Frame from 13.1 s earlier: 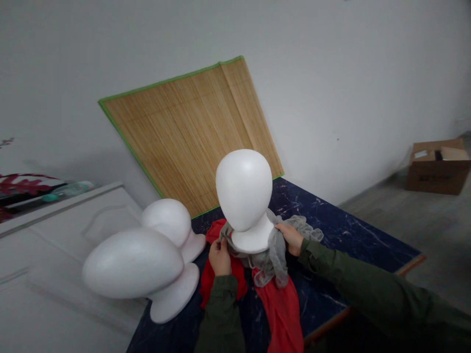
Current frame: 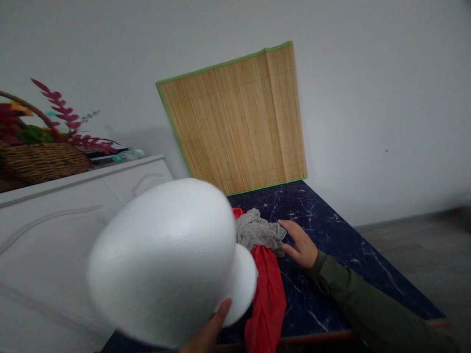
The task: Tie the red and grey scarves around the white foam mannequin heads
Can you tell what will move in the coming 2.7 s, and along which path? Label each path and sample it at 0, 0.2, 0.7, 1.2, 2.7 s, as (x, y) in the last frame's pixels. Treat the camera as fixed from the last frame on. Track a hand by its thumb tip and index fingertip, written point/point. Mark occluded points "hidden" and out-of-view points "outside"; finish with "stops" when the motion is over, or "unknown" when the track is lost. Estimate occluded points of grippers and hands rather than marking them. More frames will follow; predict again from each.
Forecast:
white foam mannequin head: (171, 263) (299, 226) (305, 235) stops
grey scarf: (259, 232) (259, 232) (252, 231) (240, 221) (201, 318)
left hand: (237, 302)/(230, 279) (298, 280)/(276, 243) (248, 225)/(234, 219) (224, 197)/(225, 198) unknown
right hand: (285, 247)/(281, 222) (298, 278)/(287, 239) (316, 273)/(310, 236) (330, 268)/(318, 231) (222, 327)/(234, 255)

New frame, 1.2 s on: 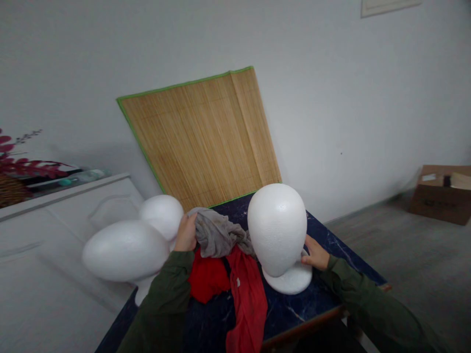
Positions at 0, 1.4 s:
grey scarf: (216, 233) (171, 340)
right hand: (302, 263)/(290, 230) (196, 344)/(208, 268)

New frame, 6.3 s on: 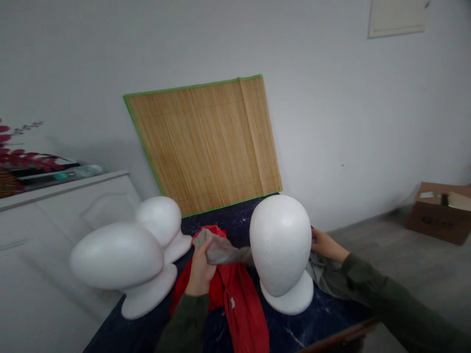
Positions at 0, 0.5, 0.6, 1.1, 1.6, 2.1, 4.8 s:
grey scarf: (239, 255) (241, 269) (242, 274) (327, 294) (312, 318) (302, 317) (290, 324)
left hand: (213, 238)/(210, 235) (218, 260)/(214, 253) (220, 259)/(221, 253) (226, 274)/(214, 255) (230, 282)/(218, 271) (225, 290)/(226, 273) (294, 338)/(288, 306)

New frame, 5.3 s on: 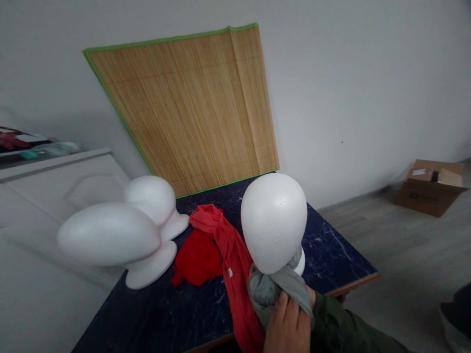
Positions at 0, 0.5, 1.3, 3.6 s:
white foam mannequin head: (274, 227) (274, 227) (274, 227) (279, 170)
grey scarf: (278, 289) (280, 297) (274, 298) (275, 202)
left hand: (302, 316)/(306, 299) (269, 306)/(258, 289) (257, 291)/(261, 283) (227, 237)/(225, 224)

